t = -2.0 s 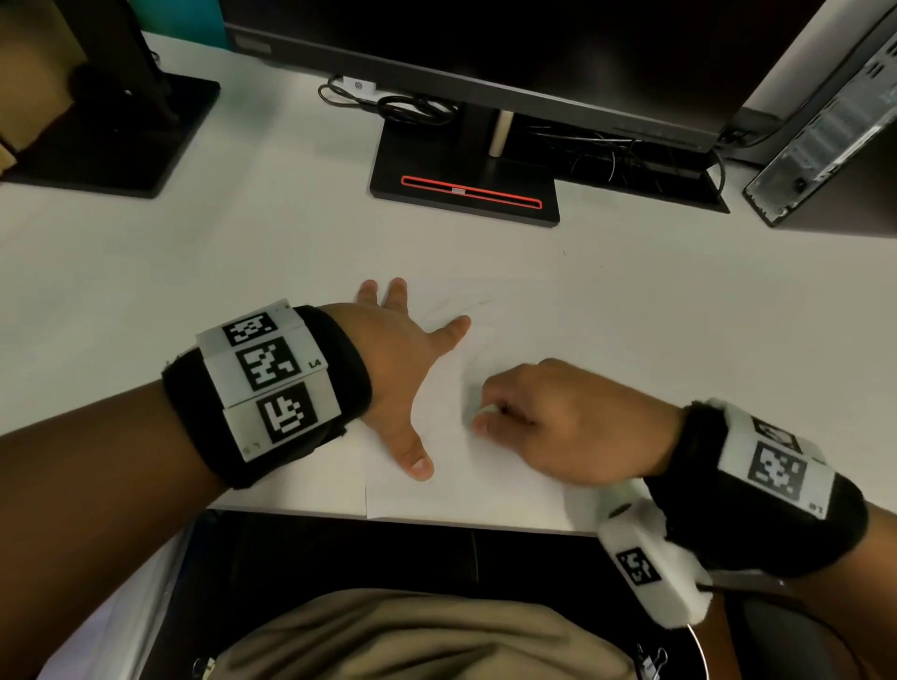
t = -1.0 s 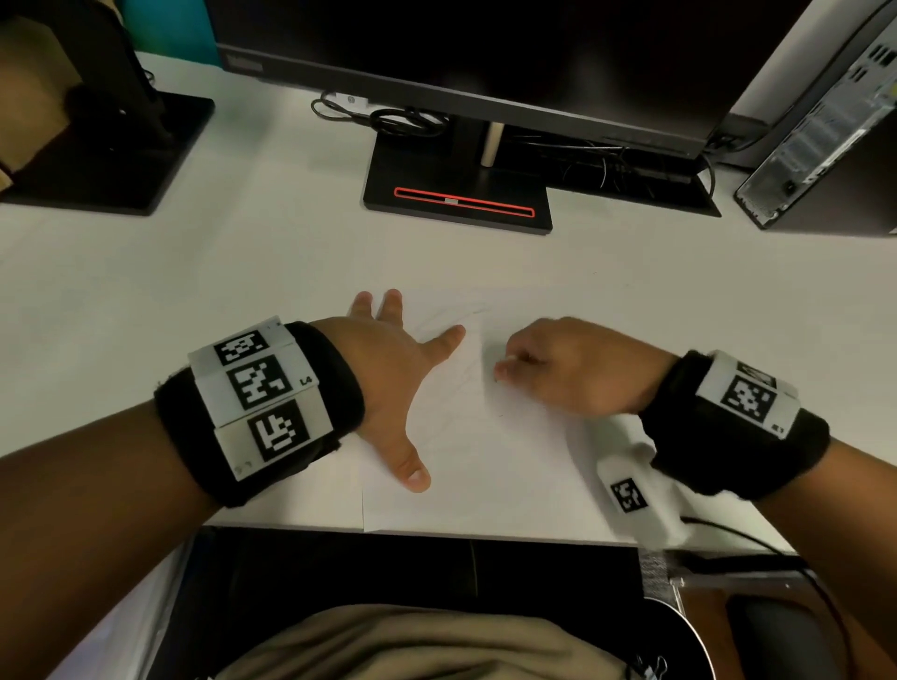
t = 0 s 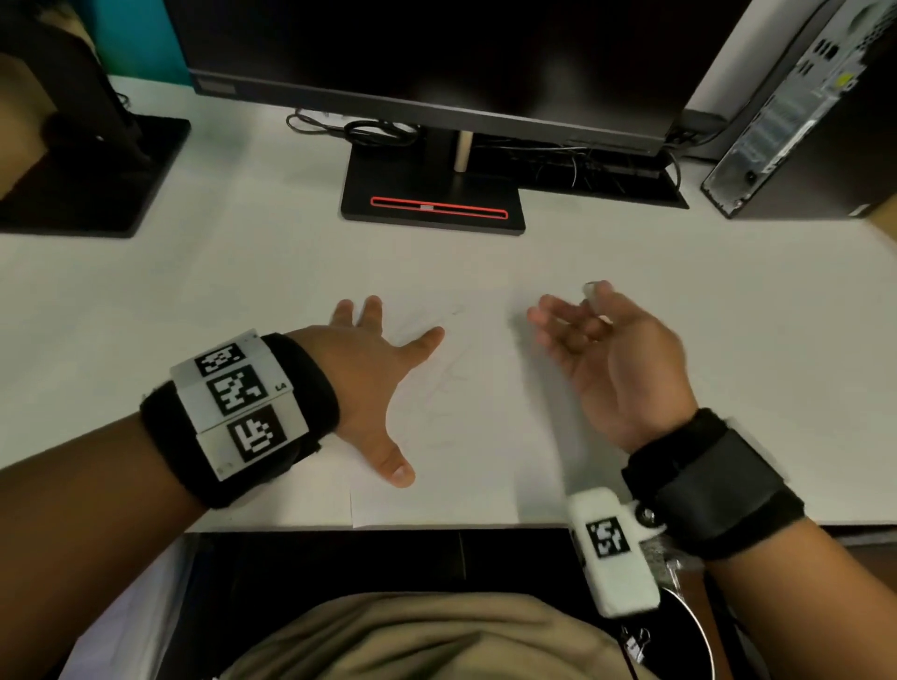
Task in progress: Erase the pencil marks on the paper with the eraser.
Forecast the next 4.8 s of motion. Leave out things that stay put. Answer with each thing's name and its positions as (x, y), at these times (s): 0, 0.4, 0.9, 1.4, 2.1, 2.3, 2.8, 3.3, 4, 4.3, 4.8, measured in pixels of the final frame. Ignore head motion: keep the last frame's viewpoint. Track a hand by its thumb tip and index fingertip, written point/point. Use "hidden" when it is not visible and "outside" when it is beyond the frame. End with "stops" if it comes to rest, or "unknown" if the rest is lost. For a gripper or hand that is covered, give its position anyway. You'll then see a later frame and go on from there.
small white eraser: (590, 290) (576, 278) (576, 263) (590, 330) (623, 250) (553, 284) (486, 409) (470, 421) (449, 414) (441, 413) (413, 428)
left hand: (403, 490)/(435, 325) (404, 492)/(430, 313) (402, 491)/(418, 318) (404, 492)/(419, 319) (404, 493)/(420, 319) (404, 490)/(419, 318) (400, 477)/(426, 319) stops
right hand: (585, 294)/(578, 299) (580, 274)/(573, 290) (580, 262)/(575, 278) (586, 319)/(577, 349) (625, 247)/(615, 261) (553, 273)/(549, 294) (483, 415)/(517, 419) (468, 424)/(497, 430) (444, 417)/(483, 419) (433, 416)/(471, 419) (410, 427)/(452, 432)

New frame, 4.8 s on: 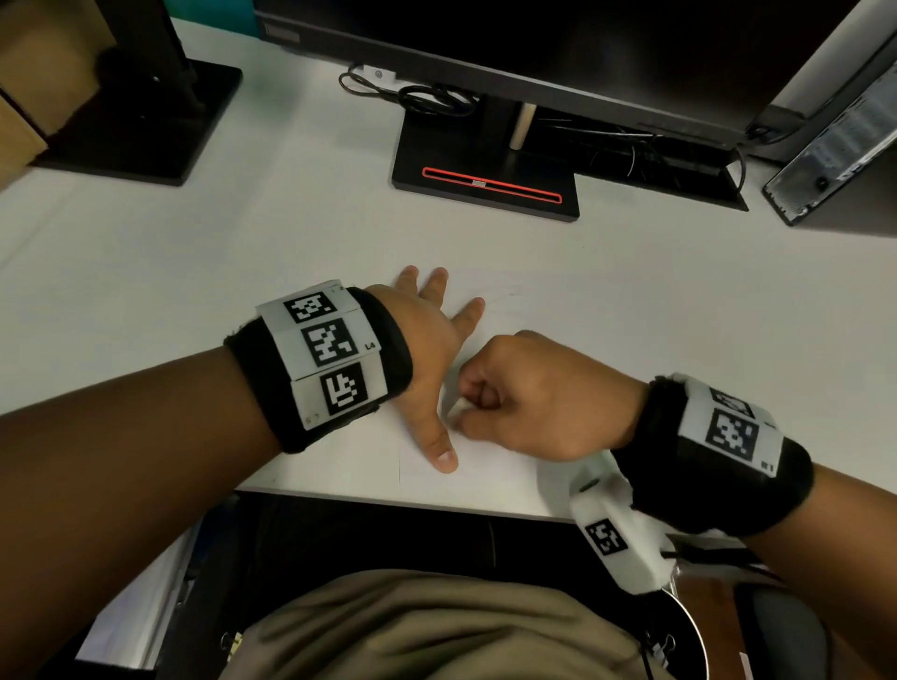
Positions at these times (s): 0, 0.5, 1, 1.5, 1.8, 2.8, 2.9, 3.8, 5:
small white eraser: (458, 409) (463, 410) (509, 368) (532, 370) (530, 348) (496, 362) (499, 352) (506, 350) (484, 358)
left hand: (448, 467)/(475, 296) (448, 468)/(476, 297) (450, 469)/(474, 296) (449, 468)/(475, 297) (449, 469)/(473, 297) (447, 471)/(475, 297) (448, 472)/(476, 297) (448, 448)/(434, 288) (438, 454)/(435, 291)
right hand: (456, 409)/(498, 418) (463, 409)/(506, 420) (505, 371)/(541, 385) (528, 370)/(556, 388) (525, 349)/(557, 365) (491, 365)/(534, 379) (495, 356)/(534, 372) (503, 349)/(527, 370) (477, 360)/(508, 373)

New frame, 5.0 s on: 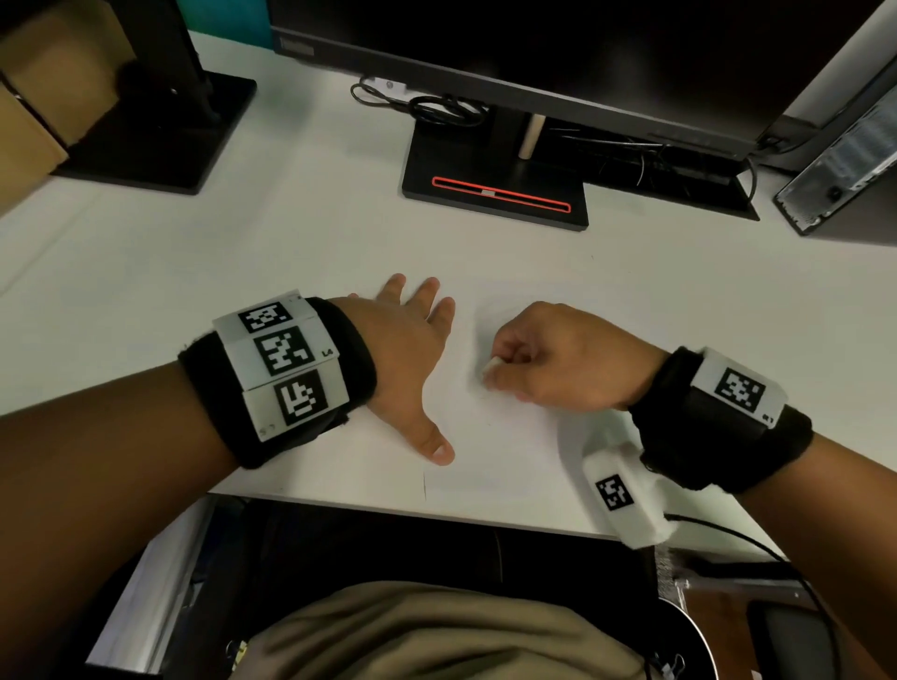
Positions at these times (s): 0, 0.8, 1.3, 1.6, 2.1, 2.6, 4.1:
small white eraser: (492, 367) (473, 355) (471, 368) (498, 351) (525, 357) (552, 324) (497, 332)
right hand: (485, 369)/(517, 383) (468, 359)/(504, 370) (470, 367)/(507, 380) (498, 350)/(530, 368) (525, 356)/(557, 378) (554, 325)/(580, 351) (495, 333)/(527, 354)

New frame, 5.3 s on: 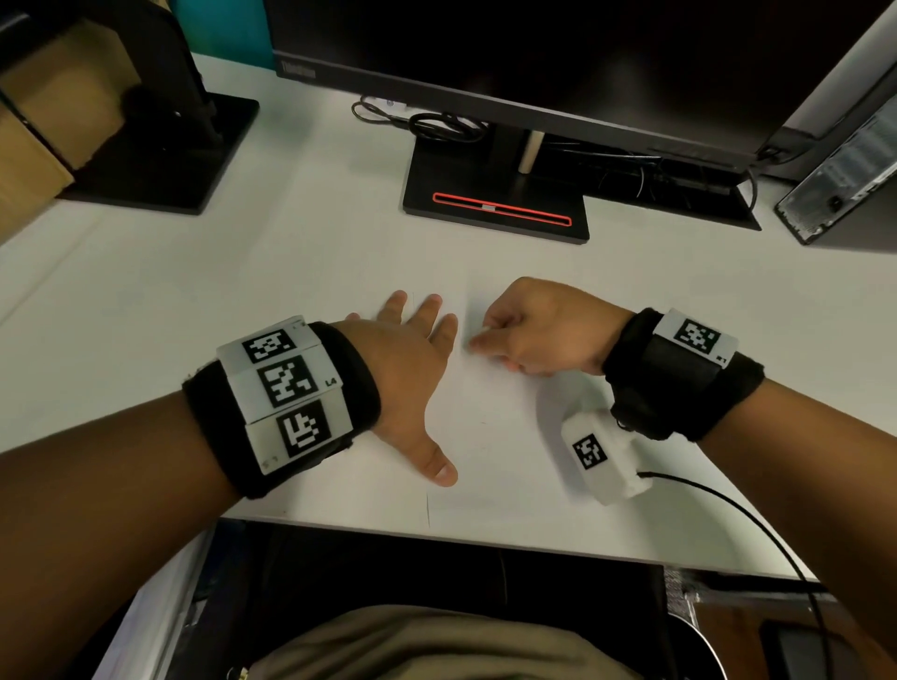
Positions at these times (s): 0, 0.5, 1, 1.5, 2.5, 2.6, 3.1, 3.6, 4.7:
right hand: (473, 334)/(508, 357) (464, 330)/(498, 355) (480, 316)/(514, 339) (500, 314)/(533, 340) (528, 317)/(560, 339) (527, 322)/(561, 345) (537, 328)/(573, 354) (550, 333)/(586, 357) (504, 327)/(528, 360)

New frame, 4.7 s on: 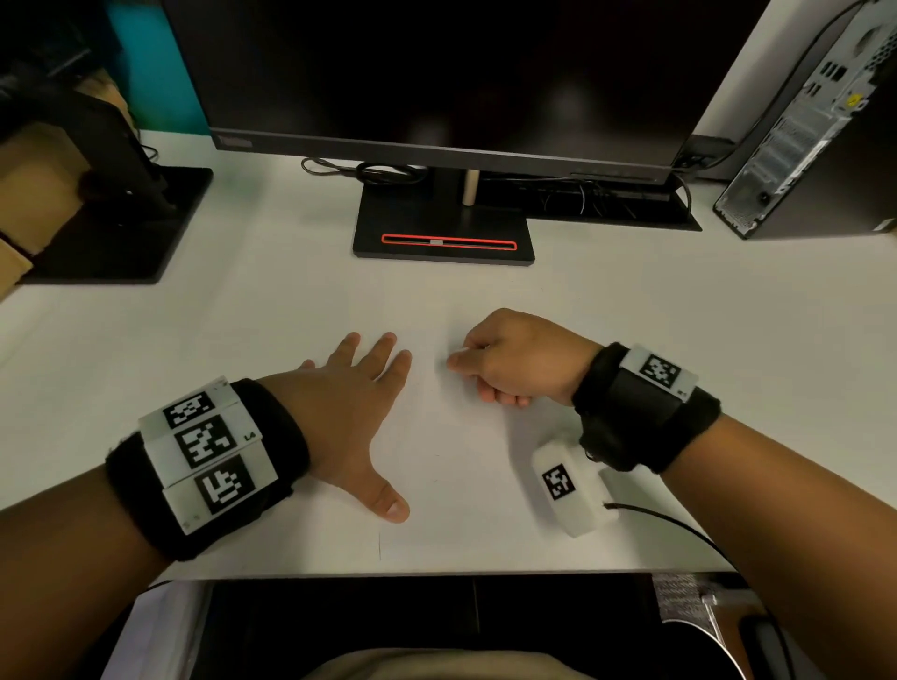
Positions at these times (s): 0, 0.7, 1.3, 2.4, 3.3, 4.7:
white sheet of paper: (491, 440) (491, 440) (491, 440) (491, 440) (491, 440) (534, 429)
left hand: (403, 524)/(404, 354) (398, 524)/(403, 355) (400, 525)/(404, 355) (394, 530)/(406, 358) (384, 535)/(405, 360) (420, 428)/(405, 367)
right hand: (453, 355)/(478, 385) (440, 349)/(468, 368) (469, 330)/(495, 353) (489, 337)/(523, 360) (508, 343)/(539, 363) (616, 344)/(641, 375)

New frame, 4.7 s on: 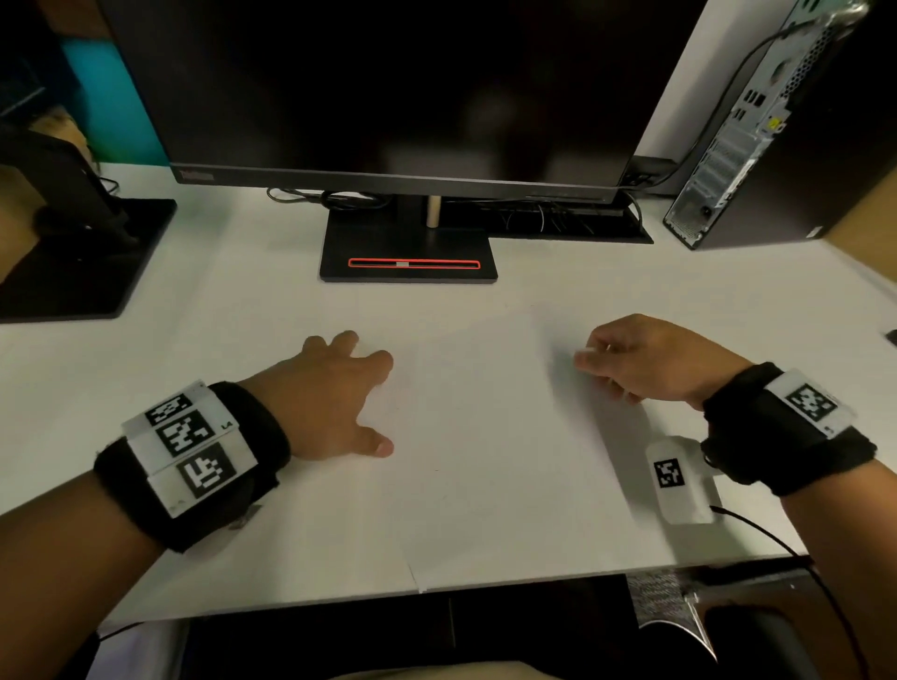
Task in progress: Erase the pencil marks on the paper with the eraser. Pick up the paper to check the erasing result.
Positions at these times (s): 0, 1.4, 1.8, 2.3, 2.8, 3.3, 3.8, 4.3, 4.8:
white sheet of paper: (502, 442) (496, 445) (498, 428) (495, 303) (528, 226) (517, 260) (512, 226) (506, 241) (507, 253)
left hand: (390, 448)/(374, 388) (384, 451)/(388, 378) (387, 419)/(407, 370) (402, 228)/(404, 173) (387, 200)/(383, 161) (401, 238)/(357, 156) (386, 176)/(377, 121) (381, 139)/(381, 139) (378, 151)/(378, 151)
right hand: (575, 355)/(599, 383) (503, 352)/(534, 366) (583, 344)/(605, 369) (643, 248)/(628, 251) (665, 246)/(660, 228) (635, 251)/(630, 237) (630, 242)/(628, 224) (663, 203)/(661, 188) (666, 200)/(666, 183)

